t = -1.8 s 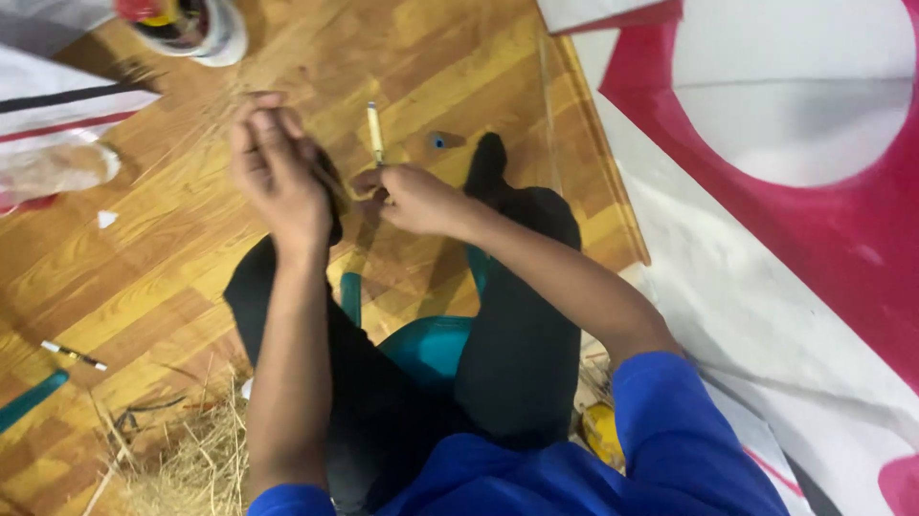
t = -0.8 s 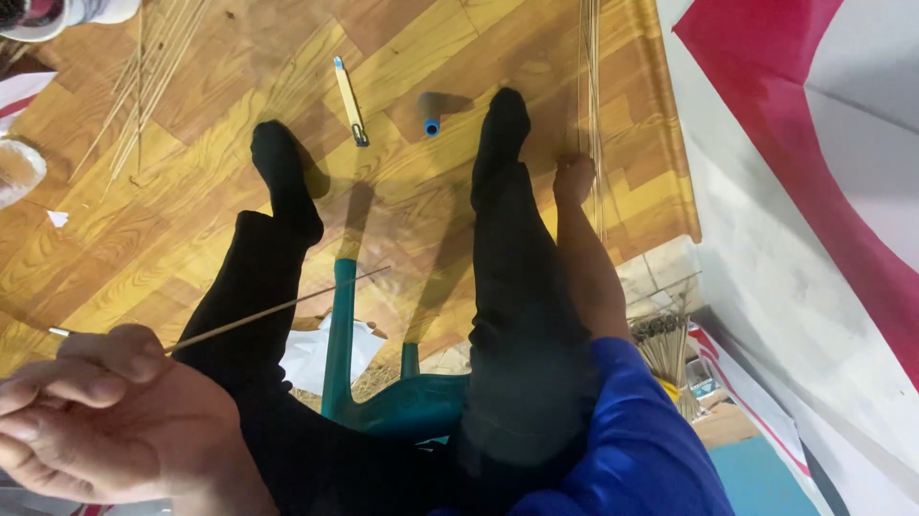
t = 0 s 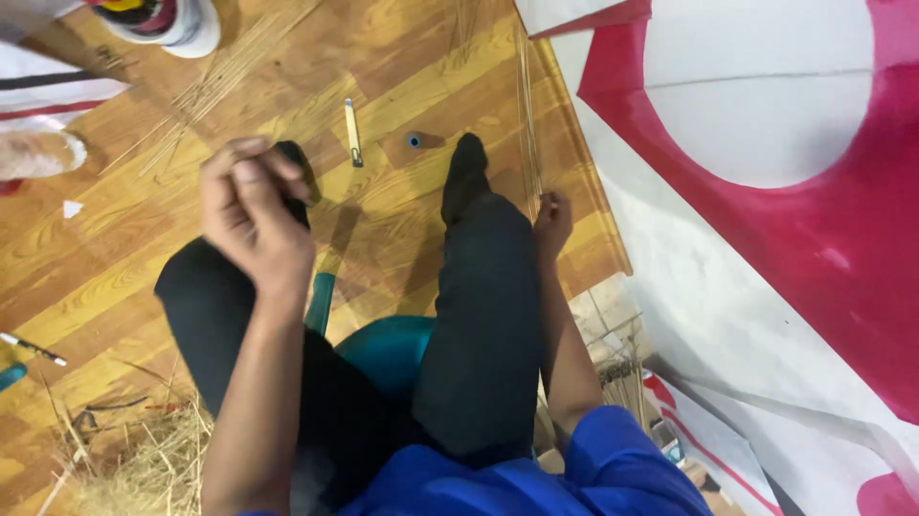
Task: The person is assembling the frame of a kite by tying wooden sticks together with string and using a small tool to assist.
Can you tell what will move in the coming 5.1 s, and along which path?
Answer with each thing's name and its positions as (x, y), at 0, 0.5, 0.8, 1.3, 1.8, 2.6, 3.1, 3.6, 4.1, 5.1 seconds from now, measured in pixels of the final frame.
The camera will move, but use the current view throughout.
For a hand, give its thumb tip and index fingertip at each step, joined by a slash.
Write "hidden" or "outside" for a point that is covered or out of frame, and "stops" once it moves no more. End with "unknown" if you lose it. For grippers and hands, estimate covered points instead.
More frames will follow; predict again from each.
straight bamboo spine stick: (232, 224) (209, 308) (148, 483) outside outside outside outside outside outside outside
long flexible bamboo cross stick: (531, 136) (857, 94) outside hidden hidden outside outside outside outside hidden
left hand: (237, 166)/(261, 146) (228, 338)/(248, 299) (177, 504)/(194, 471) outside outside outside outside outside outside outside
right hand: (551, 194)/(553, 185) (731, 236)/(750, 207) (798, 414)/(797, 364) unknown

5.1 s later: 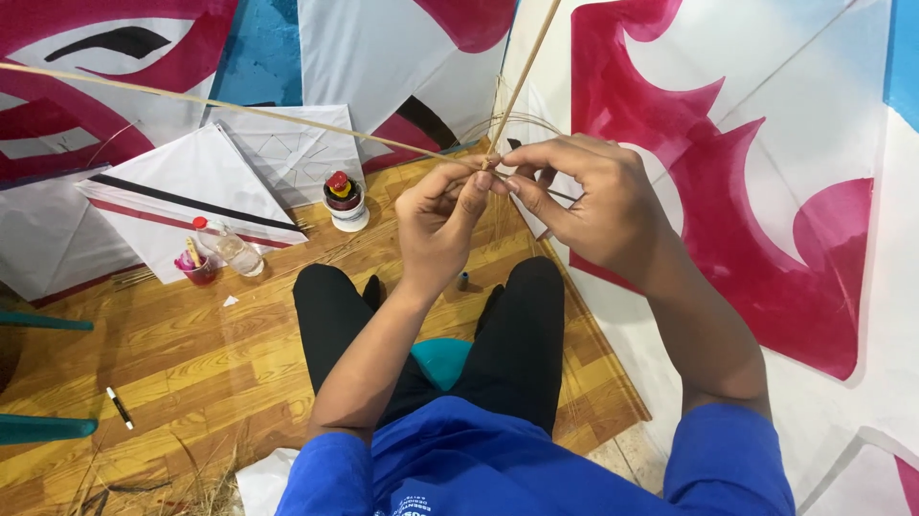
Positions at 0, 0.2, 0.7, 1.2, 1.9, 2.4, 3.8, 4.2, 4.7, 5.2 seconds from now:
straight bamboo spine stick: (490, 155) (490, 155) (494, 159) (490, 163) (486, 169) (482, 176) (485, 180) stops
long flexible bamboo cross stick: (448, 158) (453, 155) (453, 169) (453, 174) (449, 181) (444, 187) (449, 193) (448, 185) stops
left hand: (485, 180)/(494, 170) (486, 181)/(496, 166) (487, 186)/(500, 185) (484, 184)/(496, 189) (479, 184)/(489, 197) (475, 181)/(487, 184) (480, 186)/(491, 193) (481, 183)/(494, 185) (483, 198)/(496, 186) (480, 195)/(494, 188)
right hand: (509, 186)/(508, 162) (512, 188)/(508, 166) (525, 181)/(509, 167) (520, 187)/(506, 172) (520, 192)/(505, 180) (514, 191)/(499, 190) (515, 197)/(498, 198) (518, 194)/(504, 190) (521, 197)/(509, 192) (516, 203)/(512, 183)

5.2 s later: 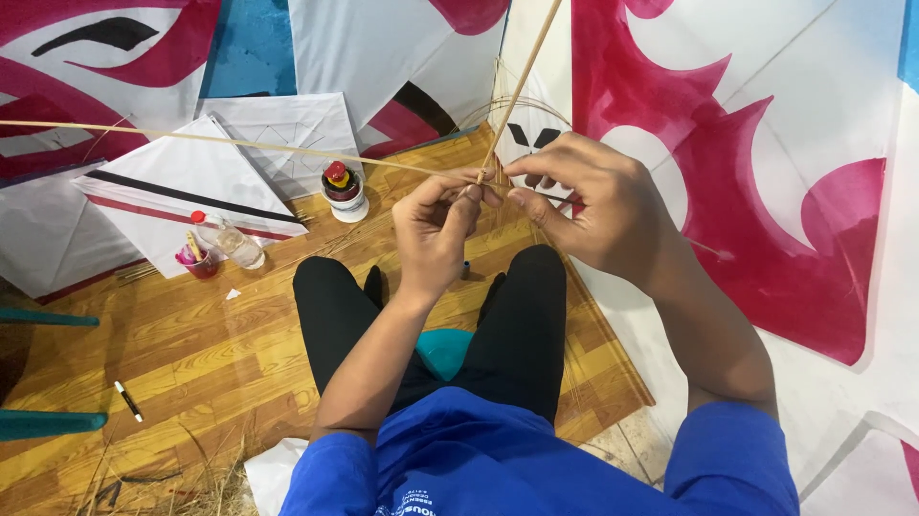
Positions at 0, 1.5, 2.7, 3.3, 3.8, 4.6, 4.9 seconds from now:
straight bamboo spine stick: (482, 171) (481, 167) (476, 165) (452, 143) (393, 192) (366, 111) (363, 114)
long flexible bamboo cross stick: (442, 175) (441, 179) (444, 175) (419, 145) (668, 45) hidden hidden
left hand: (473, 186)/(488, 178) (473, 185)/(486, 173) (468, 183)/(481, 176) (448, 156)/(461, 140) (383, 19)/(376, 77) (292, 36)/(288, 79) (248, 78)/(245, 117)
right hand: (510, 194)/(506, 174) (513, 191)/(501, 183) (514, 195)/(522, 154) (552, 280)/(546, 274) (501, 288)/(496, 285) (501, 279)/(495, 277) (500, 279)/(494, 277)

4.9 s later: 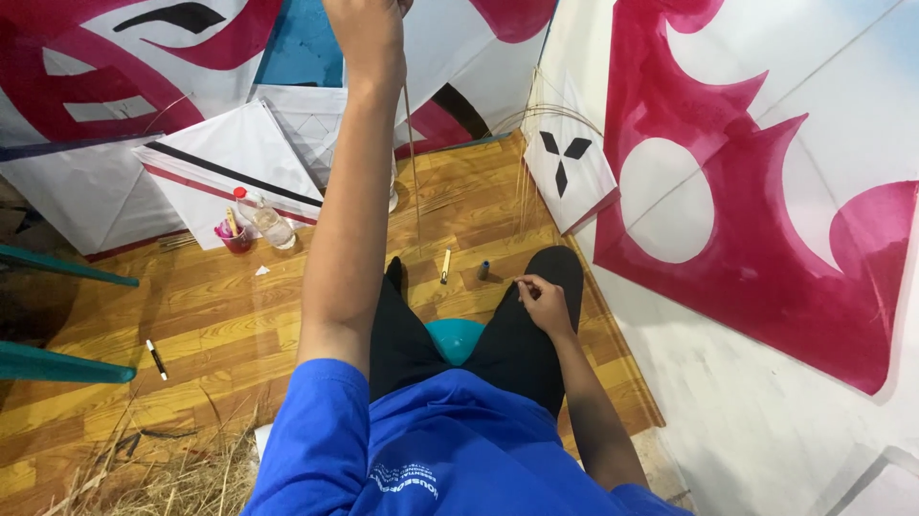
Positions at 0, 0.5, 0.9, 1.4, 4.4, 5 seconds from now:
straight bamboo spine stick: (408, 107) (407, 111) (410, 113) (411, 123) (441, 156) (440, 157)
left hand: (308, 65)/(301, 101) (287, 87)/(279, 119) outside/(376, 18) outside/(383, 18) outside/(456, 44) outside/(467, 37)

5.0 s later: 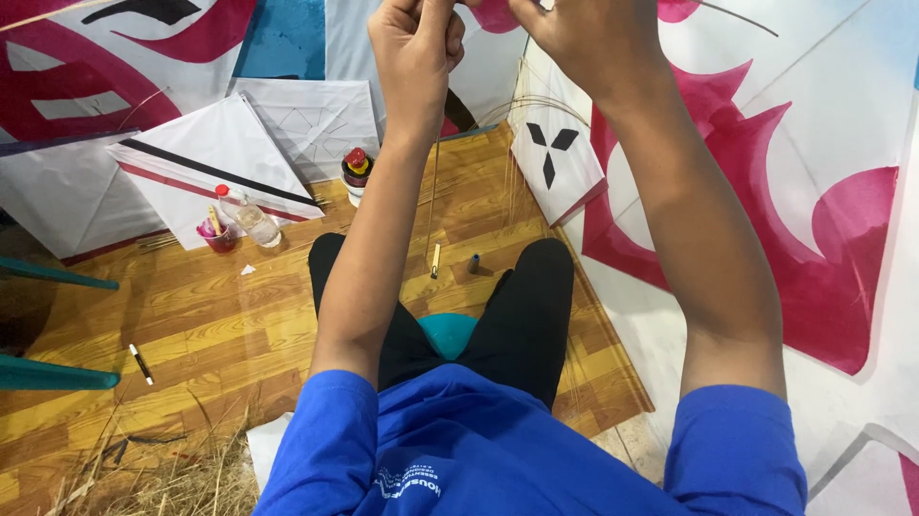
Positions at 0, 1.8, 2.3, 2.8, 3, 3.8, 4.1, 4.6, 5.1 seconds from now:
long flexible bamboo cross stick: (725, 11) (723, 36) (711, 49) (724, 33) (715, 7) outside outside stops
left hand: outside/(462, 19) outside/(477, 18) outside/(475, 19) outside/(472, 19) outside/(469, 17) outside/(469, 1) outside/(473, 8) (462, 2)/(474, 16) (461, 1)/(472, 18)

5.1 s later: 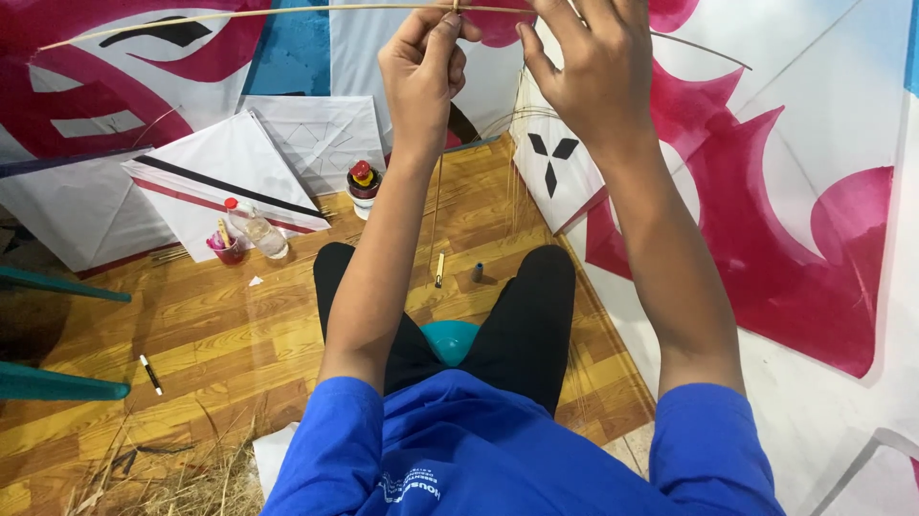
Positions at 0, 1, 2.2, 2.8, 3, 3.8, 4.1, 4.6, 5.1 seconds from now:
straight bamboo spine stick: (441, 161) (429, 159) (428, 175) (448, 163) (453, 171) (450, 176) stops
long flexible bamboo cross stick: (434, 6) outside (414, 27) (434, 89) (433, 97) (435, 102) (434, 102) (436, 109) (438, 109)
left hand: (451, 17)/(462, 32) outside/(448, 15) (430, 39)/(446, 34) (454, 100)/(468, 91) (457, 110)/(471, 101) (453, 112)/(466, 105) (454, 115)/(467, 107) stops
right hand: (525, 14)/outside (583, 204)/(579, 197) (520, 172)/(517, 153) (502, 98)/(488, 70) (490, 104)/(487, 82) (477, 109)/(477, 100) (477, 111)/(478, 107) stops

